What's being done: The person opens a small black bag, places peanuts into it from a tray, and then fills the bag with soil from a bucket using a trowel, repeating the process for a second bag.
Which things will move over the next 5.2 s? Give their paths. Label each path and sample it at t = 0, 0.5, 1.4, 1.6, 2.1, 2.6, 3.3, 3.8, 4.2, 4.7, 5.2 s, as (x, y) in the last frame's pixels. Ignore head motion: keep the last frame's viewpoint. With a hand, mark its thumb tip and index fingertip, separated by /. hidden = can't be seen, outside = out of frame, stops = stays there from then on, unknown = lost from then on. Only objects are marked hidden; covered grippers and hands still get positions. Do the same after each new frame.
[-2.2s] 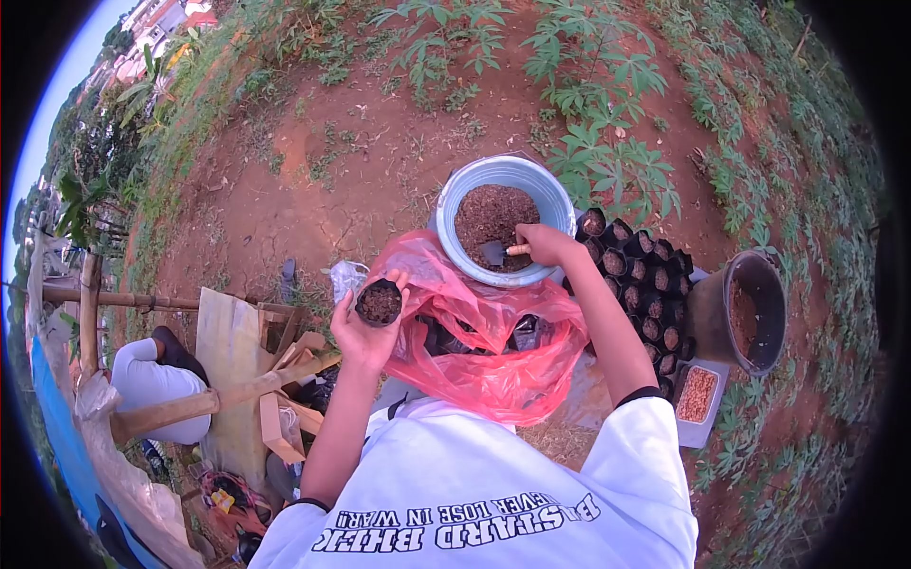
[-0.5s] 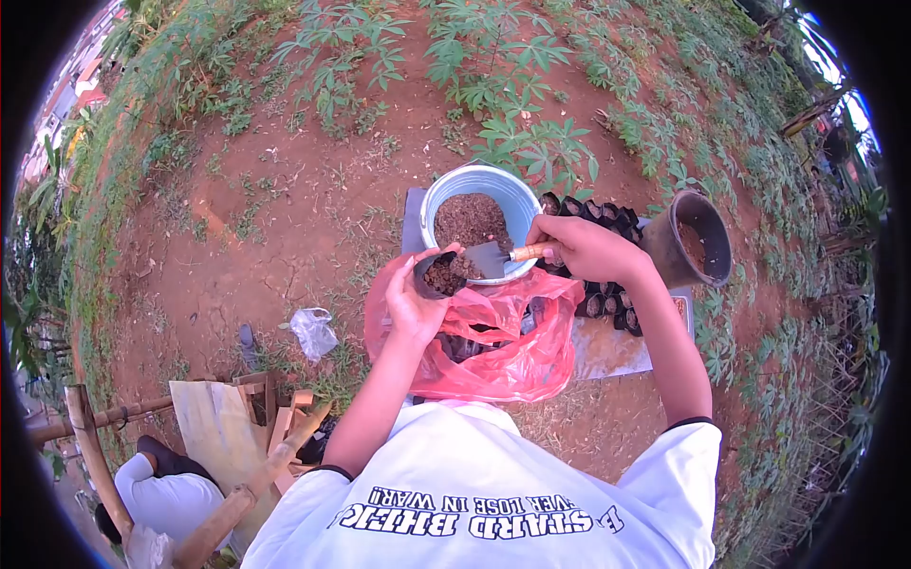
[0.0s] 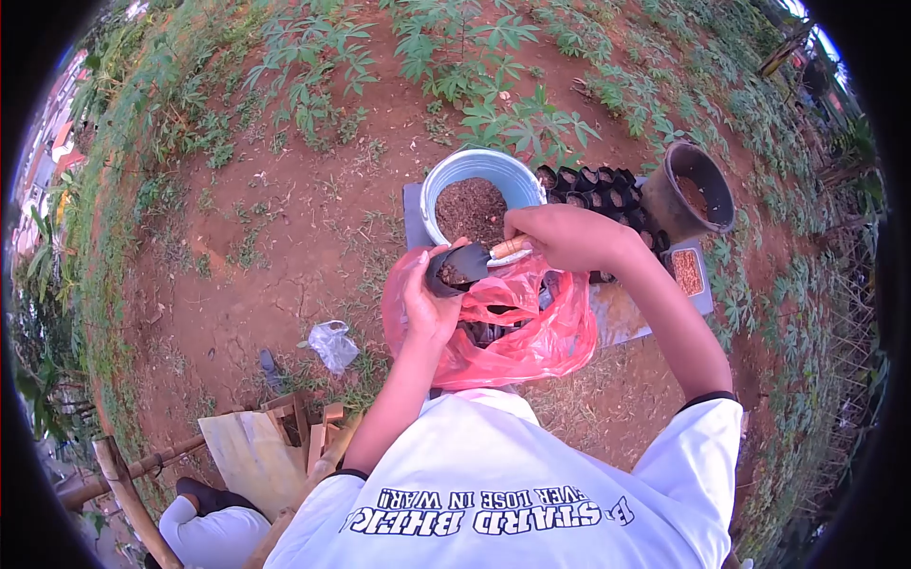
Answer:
small black polybag filled with soil: (451, 273) (444, 281) (419, 275) (408, 277) (410, 294) (499, 327) (627, 390) (643, 385) (651, 351) (639, 324) (635, 294)
small trowel with wooden handle: (487, 255) (480, 262) (480, 233) (506, 212) (503, 236) (515, 240) stops
left hand: (421, 254)/(446, 244) (415, 258)/(440, 254) (389, 259)/(412, 250) (379, 262)/(412, 250) (387, 274)/(417, 267) (480, 299)/(507, 299) (625, 369)/(635, 368) (640, 364)/(649, 364) (649, 326)/(660, 335) (634, 302)/(643, 309) (621, 276)/(625, 278)
right hand: (537, 245)/(518, 237) (535, 258)/(513, 250) (525, 237)/(510, 222) (536, 217)/(526, 206) (529, 264)/(533, 232) (520, 350)/(523, 344) (638, 405)/(634, 404) (656, 391)/(654, 396) (662, 356)/(659, 365) (656, 329)/(653, 339) (654, 295)/(656, 303)

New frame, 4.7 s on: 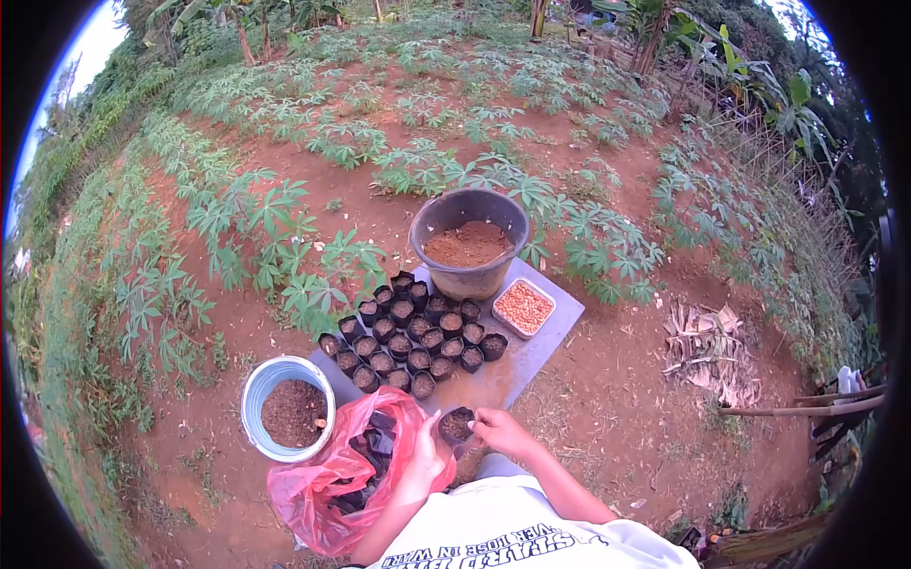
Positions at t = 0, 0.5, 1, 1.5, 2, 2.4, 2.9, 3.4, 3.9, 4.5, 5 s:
small black polybag filled with soil: (455, 427) (444, 397) (464, 396) (472, 399) (469, 404) (471, 399) (462, 378) stops
left hand: (436, 413)/(453, 409) (421, 391)/(431, 386) (447, 397)/(451, 392) (455, 396)/(453, 401) (463, 404)/(460, 413) (464, 403)/(464, 409) (458, 382)/(454, 388) (456, 383)/(454, 388) (447, 415)/(445, 416) (378, 477)/(376, 477) (367, 479)/(362, 474)
right hand: (469, 423)/(476, 432) (458, 389)/(468, 391) (477, 386)/(484, 387) (484, 391)/(488, 391) (500, 382)/(498, 382) (535, 317)/(527, 294) (531, 339)/(519, 311) (529, 339)/(514, 313) (521, 314)/(510, 288) (448, 426)/(428, 416) (399, 473)/(380, 460)

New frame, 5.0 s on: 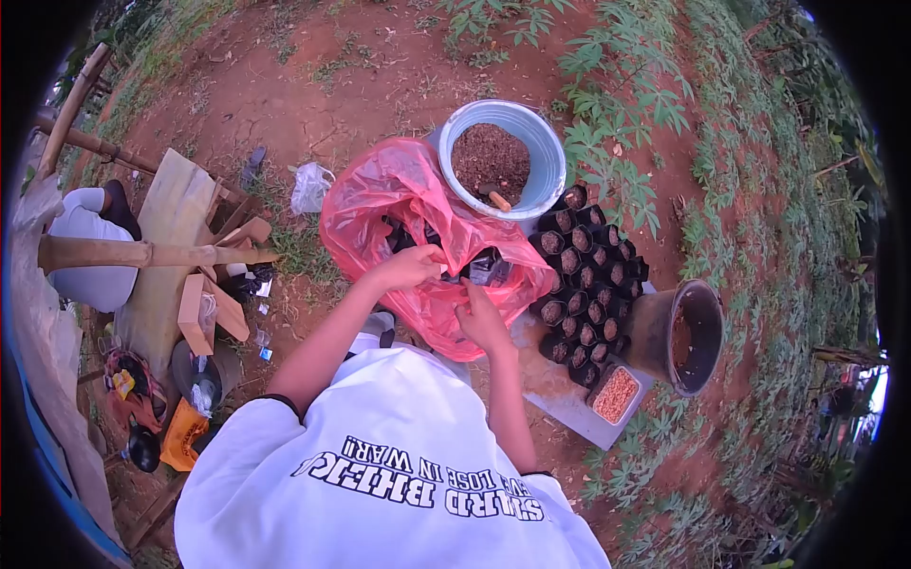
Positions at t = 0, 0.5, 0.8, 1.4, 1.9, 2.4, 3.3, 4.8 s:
small empty black polybag: hidden hidden hidden (442, 270) (469, 312) (505, 344) (566, 369) (581, 361)
left hand: (445, 270)/(444, 259) (434, 259)/(445, 235) (427, 258)/(439, 231) (423, 258)/(433, 243) (457, 312)/(461, 292) (494, 323)/(489, 317) (552, 351)/(555, 342) (578, 363)/(570, 374)
right hand: (457, 306)/(466, 279) (445, 294)/(457, 266) (439, 300)/(451, 265) (460, 279)/(459, 271) (484, 332)/(486, 329) (520, 367)/(523, 363) (570, 384)/(572, 384) (584, 371)/(581, 369)

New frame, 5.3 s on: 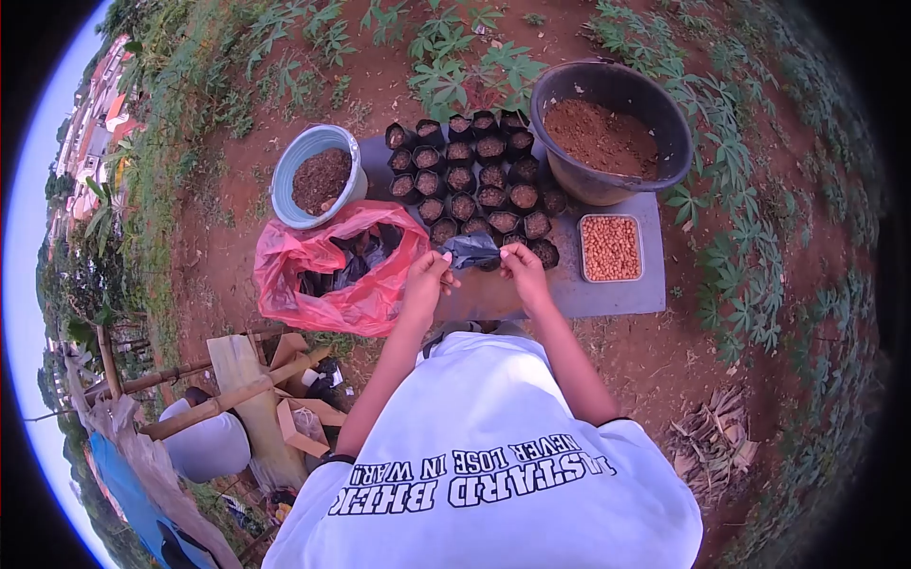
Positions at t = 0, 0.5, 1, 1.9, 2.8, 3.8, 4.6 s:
small empty black polybag: (473, 252) (466, 264) (466, 276) (585, 260) (628, 238) (620, 251) (615, 215)
left hand: (448, 253)/(445, 268) (445, 276)/(434, 279) (439, 287)/(430, 286) (572, 277)/(565, 275) (576, 273)/(570, 276) (613, 265)/(600, 244) (595, 198)/(587, 169)
right hand: (503, 249)/(498, 254) (489, 249)/(490, 268) (489, 262)/(492, 273) (597, 250)/(600, 260) (641, 248)/(653, 241) (642, 275)/(645, 267) (631, 238)/(638, 229)

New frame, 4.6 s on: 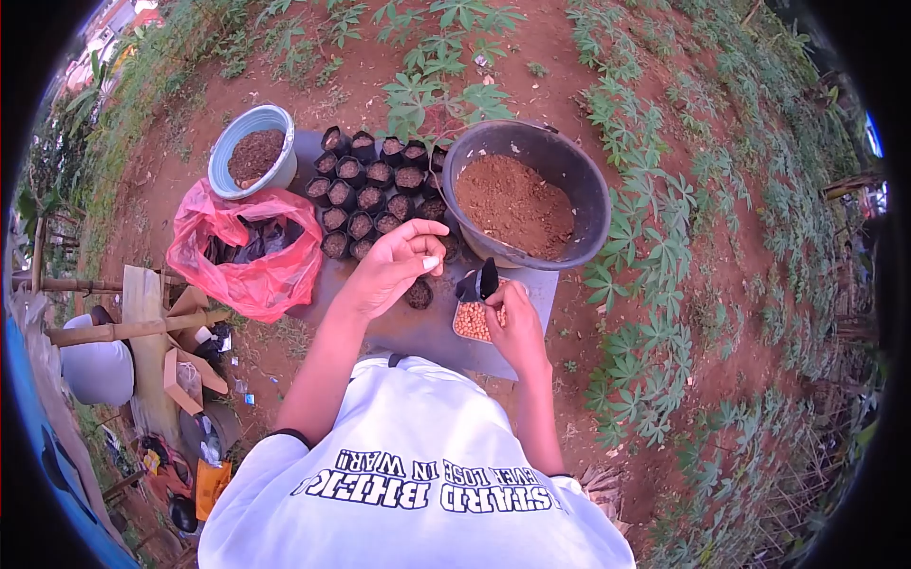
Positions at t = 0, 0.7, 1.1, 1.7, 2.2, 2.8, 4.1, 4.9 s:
small empty black polybag: (478, 282) (471, 256) (489, 254) (546, 265) (537, 265) (478, 271) (340, 256) (252, 241)
left hand: (435, 262)/(446, 231) (422, 231)/(423, 204) (459, 236)/(461, 211) (527, 272)/(528, 271) (530, 271)/(511, 285) (473, 283)/(456, 291) (331, 256)/(327, 250) (252, 247)/(249, 241)
right hand: (488, 308)/(496, 302) (480, 285)/(487, 277) (497, 284)/(506, 279) (552, 292)/(562, 287) (551, 297)/(559, 289) (501, 304)/(506, 293) (462, 227)/(458, 217) (298, 238)/(301, 192)

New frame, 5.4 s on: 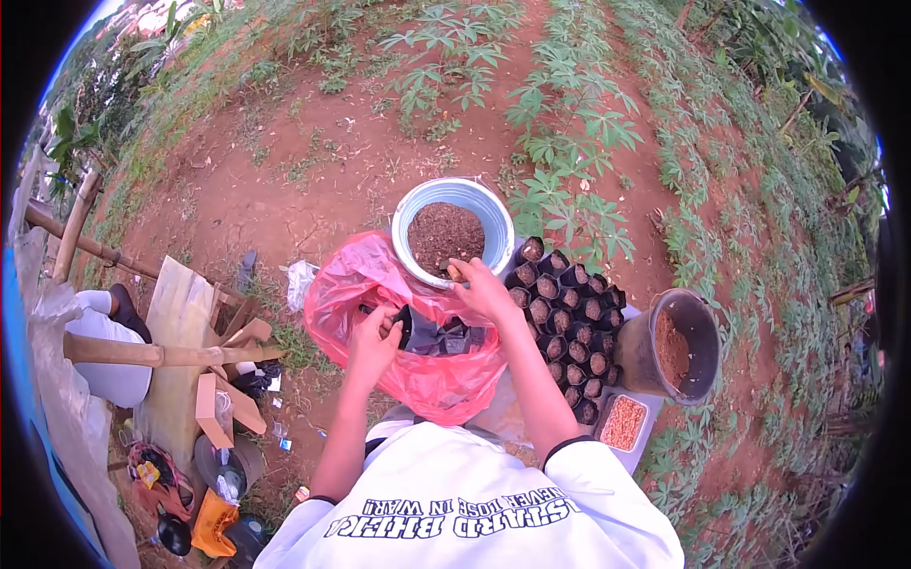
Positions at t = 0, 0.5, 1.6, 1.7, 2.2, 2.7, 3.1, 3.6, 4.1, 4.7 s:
small trowel with wooden handle: (451, 270) (466, 269) (480, 266) (482, 264) (512, 286) (472, 305) (478, 311) (495, 304) (507, 301) (546, 305)
small empty black polybag: (400, 326) (399, 306) (397, 316) (400, 315) (418, 323) (443, 337) (458, 342) (460, 344) (466, 346) (502, 352)
left hand: (397, 324)/(395, 316) (400, 302)/(401, 296) (397, 315)/(399, 309) (398, 315)/(399, 309) (416, 319)/(413, 311) (434, 332)/(432, 323) (449, 339)/(447, 329) (441, 337)/(439, 325) (464, 364)/(466, 306) (499, 376)/(517, 327)
right hand: (454, 284)/(452, 261) (486, 270)/(486, 264) (505, 310)/(499, 299) (505, 313)/(496, 300) (497, 339)/(494, 328) (456, 345)/(462, 346) (458, 350)/(472, 351) (478, 345)/(486, 346) (486, 340)/(494, 340) (521, 345)/(526, 345)

